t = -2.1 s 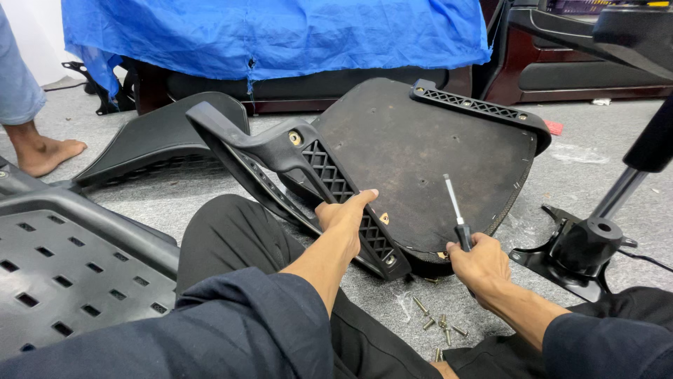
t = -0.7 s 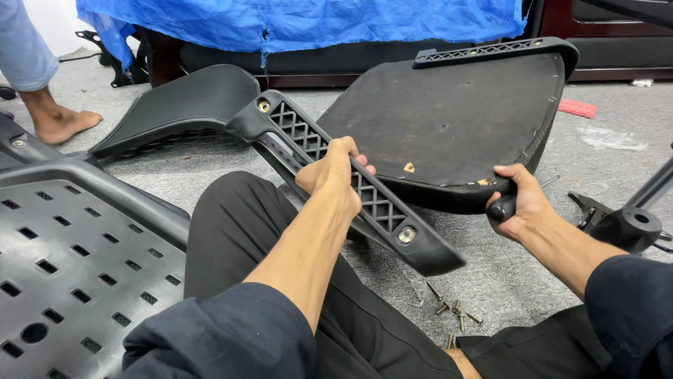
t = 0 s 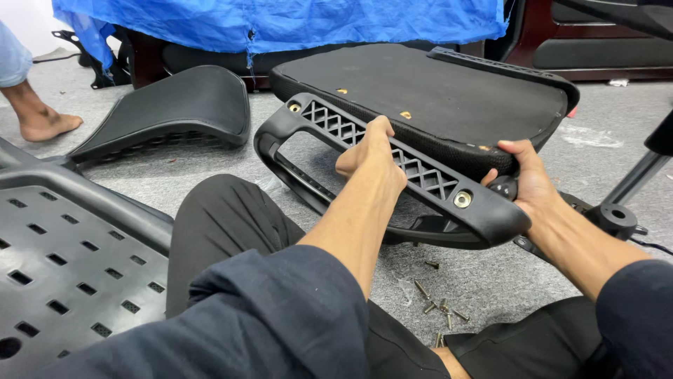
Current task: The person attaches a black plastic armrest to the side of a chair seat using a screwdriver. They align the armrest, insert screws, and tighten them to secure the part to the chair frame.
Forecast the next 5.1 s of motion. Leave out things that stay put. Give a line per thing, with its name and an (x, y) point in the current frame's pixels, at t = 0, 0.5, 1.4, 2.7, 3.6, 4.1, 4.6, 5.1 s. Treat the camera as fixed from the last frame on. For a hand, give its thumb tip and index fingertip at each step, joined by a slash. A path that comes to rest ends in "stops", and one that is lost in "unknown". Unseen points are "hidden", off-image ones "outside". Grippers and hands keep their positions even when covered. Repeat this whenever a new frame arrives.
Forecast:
black plastic loop armrest: (397, 163) (387, 166) (384, 144) (401, 134) (425, 134) (421, 135) (394, 131) (385, 156)
black chair seat: (421, 100) (429, 115) (422, 106) (433, 100) (437, 104) (435, 103) (453, 108) (469, 125)
black-handled screwdriver: (505, 188) (497, 209) (556, 166) (566, 161) (620, 201) (599, 210) (499, 251) (446, 245)
left hand: (381, 126)/(362, 154) (387, 132)/(338, 180) (369, 114)/(377, 142) (377, 107)/(395, 135) (388, 119)/(385, 139) (389, 116)/(378, 134) (374, 94)/(367, 102) (380, 111)/(370, 113)
right hand: (501, 141)/(488, 152) (484, 170)/(464, 178) (501, 166)/(524, 179) (498, 217)/(548, 184) (536, 193)/(559, 197) (517, 203)/(528, 208) (438, 225)/(454, 232) (396, 256)/(425, 272)

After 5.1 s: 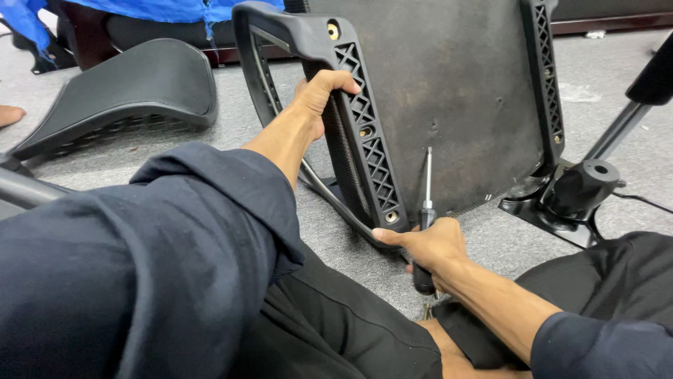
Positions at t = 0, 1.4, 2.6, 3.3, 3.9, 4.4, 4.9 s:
black chair seat: (447, 95) (440, 105) (440, 101) (444, 106) (449, 106) (449, 111) (446, 107)
black-handled screwdriver: (427, 219) (454, 231) (422, 248) stops
metal screw: (407, 263) (407, 263) (432, 188) hidden hidden hidden hidden
right hand: (379, 235)/(409, 248) (435, 232)/(443, 240) (431, 181)/(419, 183) (373, 174)/(388, 178) (358, 170)/(396, 149) stops

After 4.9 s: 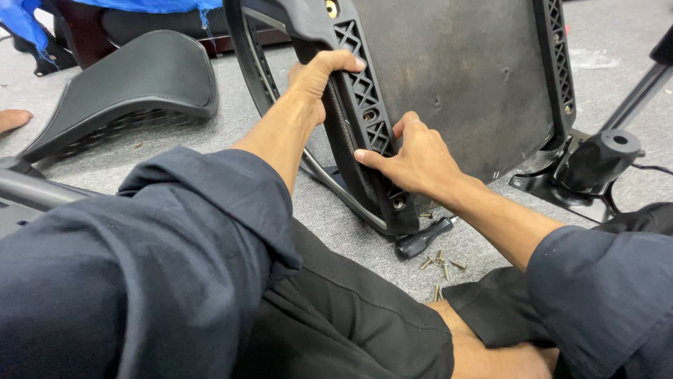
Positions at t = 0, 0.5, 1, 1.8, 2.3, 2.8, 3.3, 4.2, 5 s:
black plastic loop armrest: (367, 116) (366, 117) (367, 117) (365, 118) (365, 132) (367, 121) stops
black chair seat: (452, 82) (452, 76) (451, 77) (450, 80) (434, 46) (426, 65) (423, 39) (417, 40) (419, 48)
metal screw: hidden hidden hidden hidden (371, 76) (358, 45) (345, 13) (332, 18) (329, 13)
left hand: (356, 65)/(349, 64) (354, 67)/(343, 64) (356, 68)/(345, 64) (352, 68)/(341, 66) (351, 74)/(348, 71) (354, 76)/(349, 73) (354, 75)/(349, 74) (351, 74)/(342, 74) (351, 73)/(335, 71)
right hand: (361, 158)/(400, 134) (360, 163)/(398, 136) (361, 164)/(397, 139) (372, 147)/(400, 136) (368, 80)/(365, 77) (357, 11)/(365, 23) outside/(344, 1) (340, 10)/outside (334, 1)/outside

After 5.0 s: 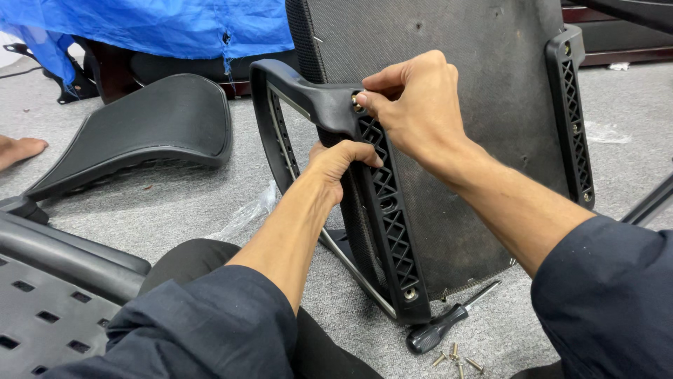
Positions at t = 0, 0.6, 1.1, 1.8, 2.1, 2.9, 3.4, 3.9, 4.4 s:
black-handled screwdriver: (450, 319) (450, 319) (450, 319) (450, 319) (442, 322) (445, 340) (475, 111) (470, 81) (460, 106)
right hand: (365, 95)/(366, 80) (361, 88)/(364, 75) (356, 93)/(360, 84) (433, 302)/(435, 293) (444, 349)/(424, 326) (452, 357)/(425, 340) (468, 129)/(496, 74) (464, 86)/(474, 42) (453, 132)/(448, 101)

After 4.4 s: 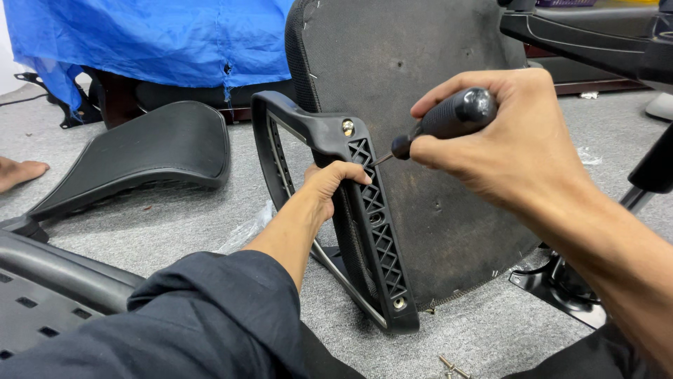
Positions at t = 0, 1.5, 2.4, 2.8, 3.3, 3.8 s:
black chair seat: (431, 163) (431, 154) (426, 163) (422, 163) (418, 168) (420, 161)
black-handled screwdriver: (433, 127) (422, 85) (424, 72) (427, 54) (416, 50) (430, 51)
right hand: (427, 150)/(423, 123) (441, 99)/(438, 60) (413, 84)/(427, 44) (386, 47)/(430, 24) (387, 56)/(418, 40) (387, 32)/(430, 35)

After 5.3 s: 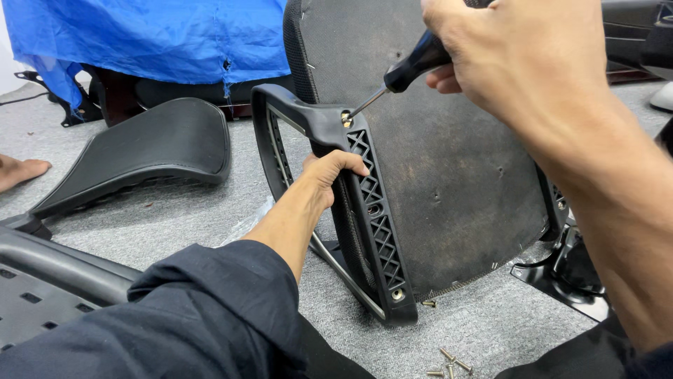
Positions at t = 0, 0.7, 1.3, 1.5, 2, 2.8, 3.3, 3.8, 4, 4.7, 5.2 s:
black plastic loop armrest: (370, 210) (371, 211) (373, 208) (371, 209) (354, 200) stops
black chair seat: (429, 142) (429, 143) (423, 149) (420, 161) (410, 164) (424, 145) (421, 149) (417, 162) (418, 167) (415, 162) (419, 167)
black-handled screwdriver: (415, 63) (400, 59) (398, 70) (405, 60) (390, 84) (378, 88) (397, 95) (375, 99) (377, 104) (393, 121) (403, 114)
left hand: (363, 167)/(351, 157) (363, 169)/(352, 160) (364, 165)/(351, 156) (363, 165)/(349, 157) (347, 159)/(340, 150) stops
right hand: (429, 18)/(434, 37) (414, 8)/(405, 3) (391, 2)/(410, 25) (390, 61)/(416, 28) (375, 81)/(405, 63) (373, 67)/(420, 100) (398, 57)/(398, 113) (428, 78)/(382, 93) (416, 92)/(373, 90) (393, 94)/(369, 121) (387, 87)/(360, 120)

